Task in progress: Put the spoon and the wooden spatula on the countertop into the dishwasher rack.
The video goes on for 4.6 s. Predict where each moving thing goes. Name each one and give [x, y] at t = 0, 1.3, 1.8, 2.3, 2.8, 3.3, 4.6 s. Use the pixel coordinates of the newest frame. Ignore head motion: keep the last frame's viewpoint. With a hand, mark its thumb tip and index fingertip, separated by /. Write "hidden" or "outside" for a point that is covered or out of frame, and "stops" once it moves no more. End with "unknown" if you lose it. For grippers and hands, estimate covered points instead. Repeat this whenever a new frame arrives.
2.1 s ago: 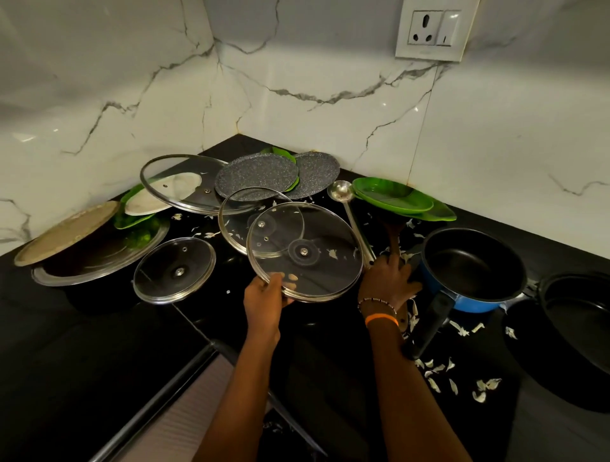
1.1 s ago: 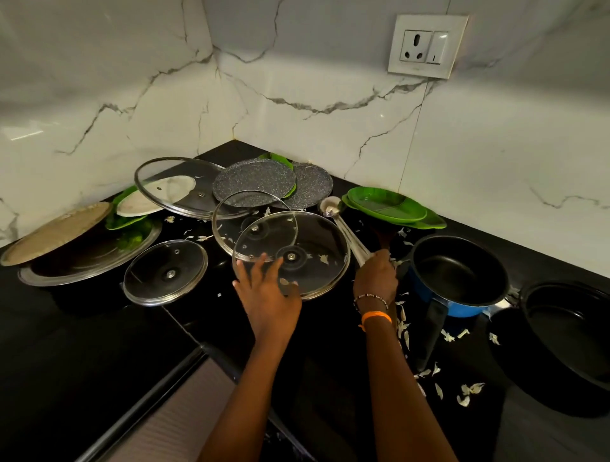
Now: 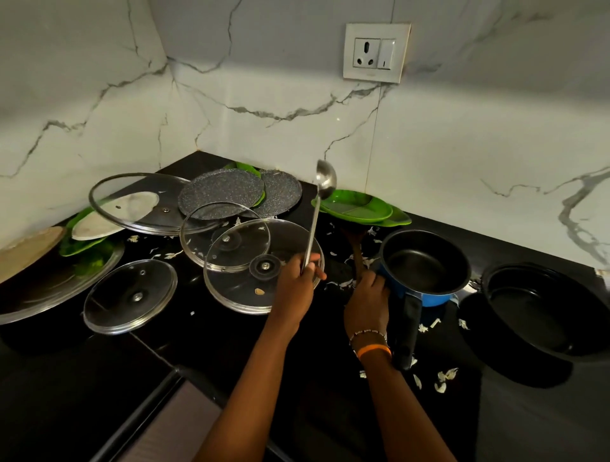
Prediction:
steel ladle spoon: [315, 219] [286, 326] outside hidden hidden hidden outside
wooden spatula: [358, 259] [335, 342] outside hidden hidden hidden outside
left hand: [311, 259]/[320, 253] [268, 397]/[261, 415] outside unknown
right hand: [358, 291]/[360, 284] [325, 412]/[335, 374] outside unknown

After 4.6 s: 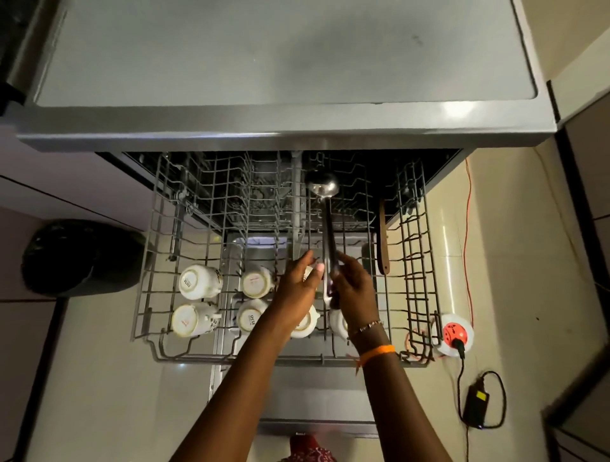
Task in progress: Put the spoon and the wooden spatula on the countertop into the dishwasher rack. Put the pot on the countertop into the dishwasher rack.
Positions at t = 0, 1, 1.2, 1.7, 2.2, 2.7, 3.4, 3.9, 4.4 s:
steel ladle spoon: [329, 233] [354, 207] stops
left hand: [321, 262]/[316, 244] [152, 333]/[169, 316] outside/[5, 350] outside outside outside outside outside outside
right hand: [336, 272]/[333, 253] [202, 310]/[191, 300] [36, 328]/[28, 315] outside outside outside outside outside outside

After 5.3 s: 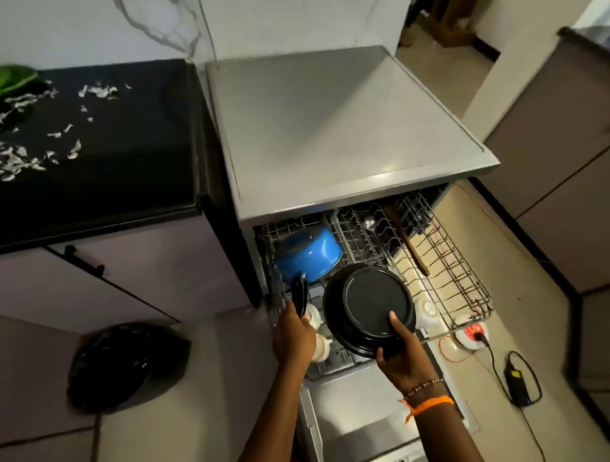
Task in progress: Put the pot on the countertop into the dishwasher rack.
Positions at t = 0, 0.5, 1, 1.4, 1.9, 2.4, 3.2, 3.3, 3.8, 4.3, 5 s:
blue saucepan: [308, 254] [323, 231] [323, 232] [319, 238] [303, 235] [306, 241] [312, 231] [312, 231] [312, 231] [312, 231] hidden
black pot: [369, 309] [380, 277] [384, 268] [373, 258] [364, 254] [372, 252] [355, 250] [358, 249] [358, 249] [358, 249] hidden
upper dishwasher rack: [374, 276] [374, 276] [374, 276] [374, 276] [374, 276] [374, 276] [374, 276] [374, 276] [374, 276] [362, 269] [347, 237]
left hand: [302, 312]/[288, 294] [309, 284]/[299, 262] [305, 283]/[298, 262] [308, 271]/[303, 261] [308, 258]/[299, 250] [302, 279]/[288, 274] [343, 273]/[334, 263] [344, 281]/[339, 272] [360, 369]/[371, 373] [348, 355]/[360, 358] [319, 283]/[326, 285]
right hand: [383, 315]/[378, 315] [402, 282]/[390, 283] [406, 273]/[392, 274] [395, 263]/[383, 265] [388, 263]/[377, 263] [392, 258]/[388, 262] [382, 271]/[381, 272] [390, 276]/[387, 275] [414, 346]/[410, 356] [409, 332]/[404, 335] [372, 270]/[368, 271]

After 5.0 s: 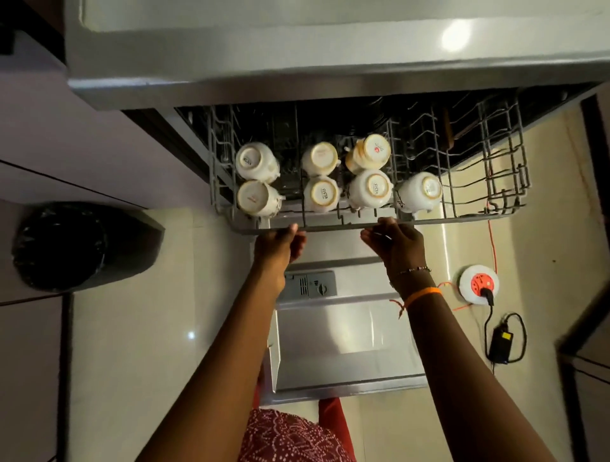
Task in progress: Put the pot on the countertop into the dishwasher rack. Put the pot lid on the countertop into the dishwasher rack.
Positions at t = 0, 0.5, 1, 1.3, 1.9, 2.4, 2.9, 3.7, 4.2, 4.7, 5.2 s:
upper dishwasher rack: [362, 152] [359, 137] [363, 133] [363, 130] [343, 118] stops
lower dishwasher rack: hidden hidden [337, 162] [337, 162] [333, 165] [342, 232] [343, 238] stops
left hand: [294, 224]/[302, 233] [297, 172]/[300, 173] [295, 137]/[298, 140] [288, 133]/[299, 141] [293, 219]/[296, 219] [300, 318]/[295, 308] [290, 347]/[293, 342] outside unknown
right hand: [383, 221]/[377, 223] [390, 159]/[376, 162] [383, 116]/[388, 128] [381, 128]/[374, 135] [326, 192]/[329, 177] [337, 310]/[339, 311] [330, 327]/[323, 326] outside outside unknown

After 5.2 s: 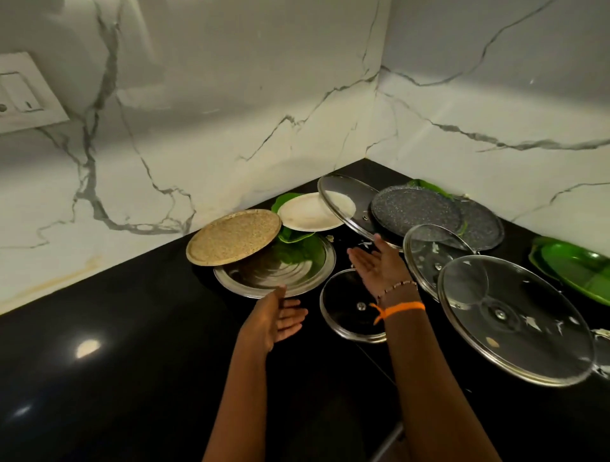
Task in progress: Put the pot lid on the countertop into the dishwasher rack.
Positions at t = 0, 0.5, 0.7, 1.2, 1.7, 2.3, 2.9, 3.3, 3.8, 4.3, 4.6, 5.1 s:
medium glass lid with black knob: [513, 318] [513, 318] [513, 318] [513, 318] [513, 318] [558, 333] outside hidden hidden hidden hidden hidden
large glass lid with brown-stained center: [355, 208] [343, 211] [336, 203] [327, 210] [362, 238] [387, 294] outside hidden hidden hidden hidden hidden
left hand: [286, 288]/[304, 304] [305, 267]/[318, 299] [306, 268]/[320, 297] [305, 234]/[318, 239] [372, 282]/[363, 262] [429, 429]/[394, 339] unknown
right hand: [369, 236]/[362, 243] [364, 238]/[359, 230] [360, 232]/[350, 229] [361, 245]/[349, 235] [462, 305]/[419, 320] [563, 410]/[579, 393] unknown

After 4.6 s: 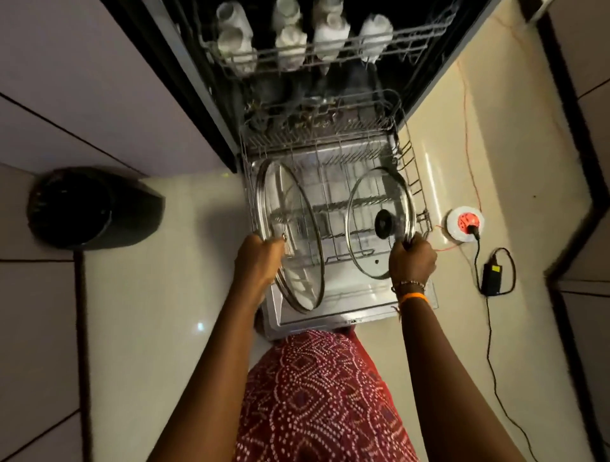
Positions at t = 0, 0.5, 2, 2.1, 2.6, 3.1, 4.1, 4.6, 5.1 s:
medium glass lid with black knob: [380, 224] [363, 205] [344, 216] [344, 216] [344, 216] [344, 216] [344, 216] [344, 216] hidden
large glass lid with brown-stained center: [290, 235] [320, 209] [301, 205] [300, 203] [416, 151] [412, 191] [387, 194] [282, 235] hidden
left hand: [282, 242]/[283, 247] [301, 235]/[302, 227] [275, 245]/[277, 233] [271, 254]/[271, 234] [325, 221]/[337, 215] [357, 228]/[366, 226] [345, 230]/[353, 224] [94, 303]/[114, 287] outside
right hand: [403, 240]/[403, 246] [381, 215]/[381, 214] [345, 238]/[354, 242] [329, 243]/[325, 242] [429, 197]/[433, 175] [430, 217]/[426, 199] [394, 225]/[396, 213] [141, 272]/[128, 268] outside

